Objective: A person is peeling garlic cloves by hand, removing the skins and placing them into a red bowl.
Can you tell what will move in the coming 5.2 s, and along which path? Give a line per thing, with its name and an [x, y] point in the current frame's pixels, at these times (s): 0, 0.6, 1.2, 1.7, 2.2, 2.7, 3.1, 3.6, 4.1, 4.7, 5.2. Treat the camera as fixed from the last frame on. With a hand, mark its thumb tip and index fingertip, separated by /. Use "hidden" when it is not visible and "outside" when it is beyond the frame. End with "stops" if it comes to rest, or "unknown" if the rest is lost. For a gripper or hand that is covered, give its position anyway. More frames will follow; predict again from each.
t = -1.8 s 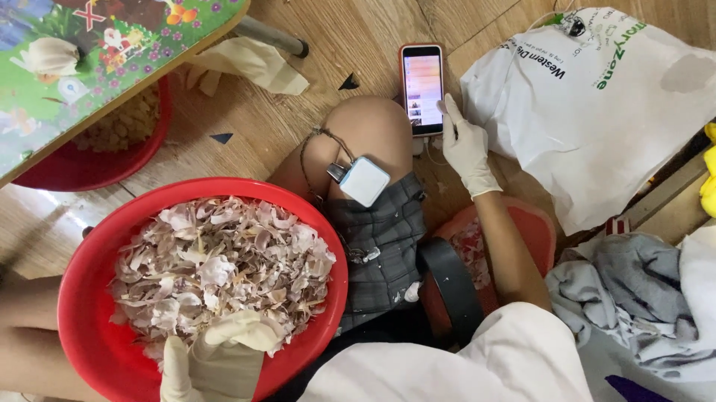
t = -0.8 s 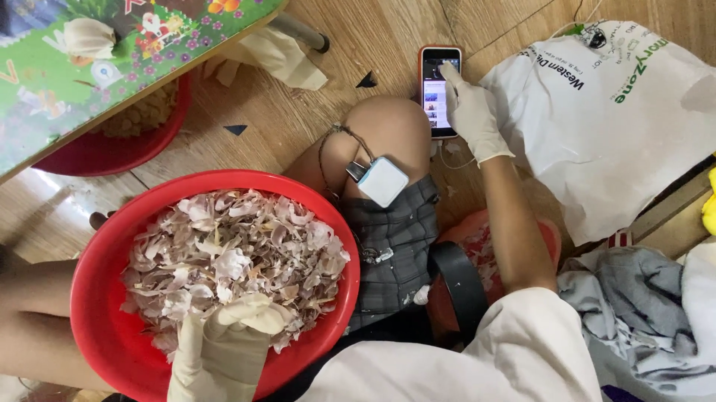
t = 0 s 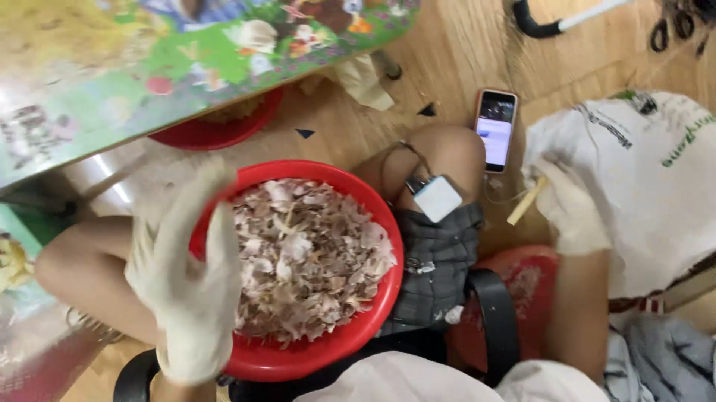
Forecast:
small knife with pale wooden handle: [527, 201] [523, 279] [338, 378] outside outside outside outside outside outside outside outside
garlic clove: hidden hidden [284, 355] [279, 396] outside outside outside outside outside outside [303, 387]
left hand: [230, 208]/[218, 172] [254, 72]/[257, 65] [284, 366]/[294, 333] outside/[285, 376] outside/[287, 396] outside/[297, 391] outside outside outside outside outside/[296, 364]
right hand: [540, 166]/[544, 158] [525, 254]/[524, 212] [335, 383]/[307, 339] outside/[314, 342] outside/[292, 375] outside/[288, 394] outside/[289, 396] outside outside outside outside/[304, 390]

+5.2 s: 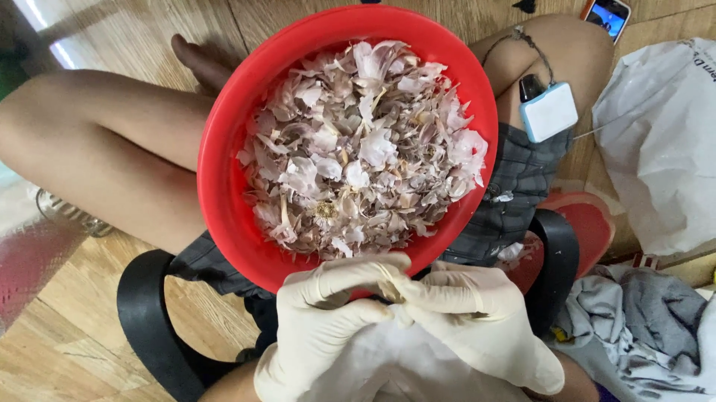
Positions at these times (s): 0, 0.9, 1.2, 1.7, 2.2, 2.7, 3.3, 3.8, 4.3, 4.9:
small knife with pale wooden handle: [470, 317] [470, 315] [507, 309] [444, 313] [436, 320] [436, 307] [447, 285] [449, 293] [443, 293] [432, 295]
garlic clove: [390, 291] [388, 296] [376, 291] [381, 302] [383, 297] [380, 290] [397, 280] [399, 271] [397, 273] [388, 278]
left hand: [393, 323]/[383, 264] [391, 322]/[404, 278] [385, 321]/[395, 278] [392, 328]/[390, 302] [397, 309]/[394, 284] [395, 307]/[394, 278] [390, 302]/[393, 250] [391, 289]/[387, 270] [390, 306]/[386, 275] [377, 308]/[375, 288]
right hand: [410, 316]/[398, 293] [416, 334]/[400, 303] [452, 320]/[432, 291] [405, 323]/[408, 305] [406, 308]/[415, 292] [399, 302]/[407, 286] [403, 288]/[406, 279] [410, 286]/[415, 270] [395, 278]/[408, 275] [386, 277]/[402, 278]

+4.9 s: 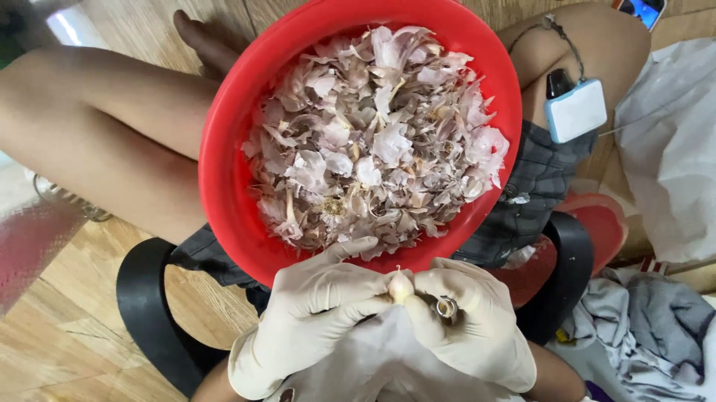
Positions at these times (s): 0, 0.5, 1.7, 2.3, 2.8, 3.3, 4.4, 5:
small knife with pale wooden handle: [445, 307] [450, 299] [444, 300] [435, 304] hidden hidden [469, 339] [470, 334]
garlic clove: [401, 287] [408, 278] [410, 283] [394, 306] [399, 311] [390, 316] [395, 319] [400, 315]
left hand: [388, 318]/[387, 298] [399, 302]/[404, 279] [395, 302]/[396, 254] [383, 306]/[400, 287] [390, 321]/[401, 292] [383, 305]/[398, 301] [385, 308]/[393, 303] [398, 324]/[394, 303]
right hand: [398, 284]/[415, 287] [405, 278]/[419, 283] [426, 272]/[415, 295] [431, 306]/[422, 259] [418, 334]/[412, 308] [415, 331]/[392, 311] [413, 346]/[397, 315] [413, 344]/[400, 313]

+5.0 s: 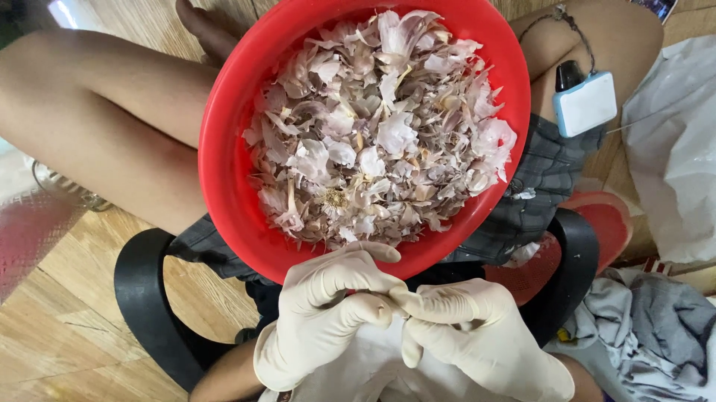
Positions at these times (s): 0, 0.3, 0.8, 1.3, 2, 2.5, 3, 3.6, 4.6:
garlic clove: [397, 306] [389, 291] [383, 295] stops
left hand: [395, 315]/[391, 294] [392, 308]/[388, 276] [391, 304]/[390, 282] [390, 303]/[391, 279] [390, 305]/[397, 271] [392, 304]/[395, 271] [386, 307]/[395, 276] [387, 303]/[393, 269] [394, 297]/[398, 261]
right hand: [410, 336]/[397, 304] [412, 322]/[401, 283] [407, 324]/[399, 299] [404, 326]/[394, 296] [405, 325]/[396, 292] [404, 317]/[394, 290] [405, 322]/[396, 292] stops

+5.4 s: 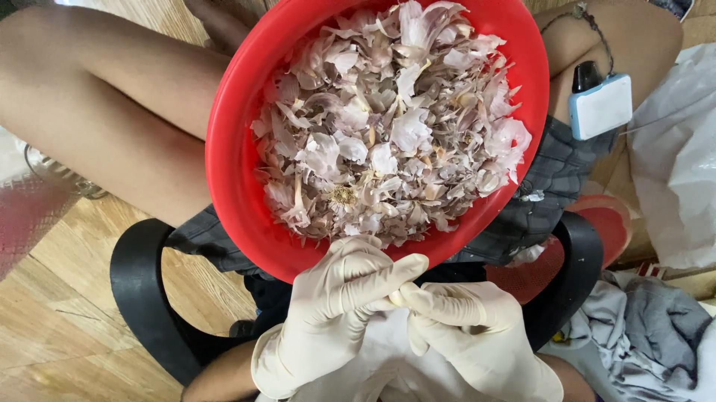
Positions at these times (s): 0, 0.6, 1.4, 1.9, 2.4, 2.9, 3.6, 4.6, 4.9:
small knife with pale wooden handle: [470, 329] [479, 328] [497, 325] [448, 316] [450, 327] stops
left hand: [407, 301]/[418, 268] [410, 298]/[421, 269] [404, 301]/[419, 261] [397, 301]/[405, 280] [403, 308]/[416, 314] [397, 315]/[423, 302] [395, 309]/[417, 300] [398, 305]/[423, 288] [396, 309]/[418, 294]
right hand: [412, 327]/[407, 300] [422, 328]/[413, 298] [442, 320]/[432, 283] [417, 327]/[417, 254] [415, 338]/[408, 285] [418, 342]/[409, 289] [421, 343]/[409, 287] [422, 336]/[408, 282] [420, 337]/[408, 283]

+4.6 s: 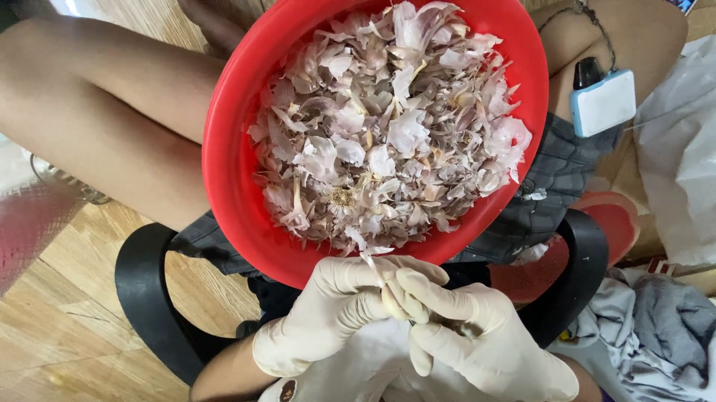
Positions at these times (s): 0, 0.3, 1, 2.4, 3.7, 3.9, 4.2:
small knife with pale wooden handle: [450, 325] [450, 326] [451, 323] [451, 338] [519, 309] [474, 317] [466, 303]
left hand: [393, 308]/[418, 291] [390, 312]/[412, 297] [397, 315]/[411, 299] [393, 316]/[401, 269] [399, 322]/[417, 276] [402, 324]/[417, 269] [400, 326]/[414, 258]
right hand: [420, 338]/[403, 285] [418, 339]/[404, 286] [425, 338]/[402, 285] [414, 308]/[419, 296] [476, 283]/[477, 272] [421, 319]/[423, 287] [414, 317]/[413, 279]

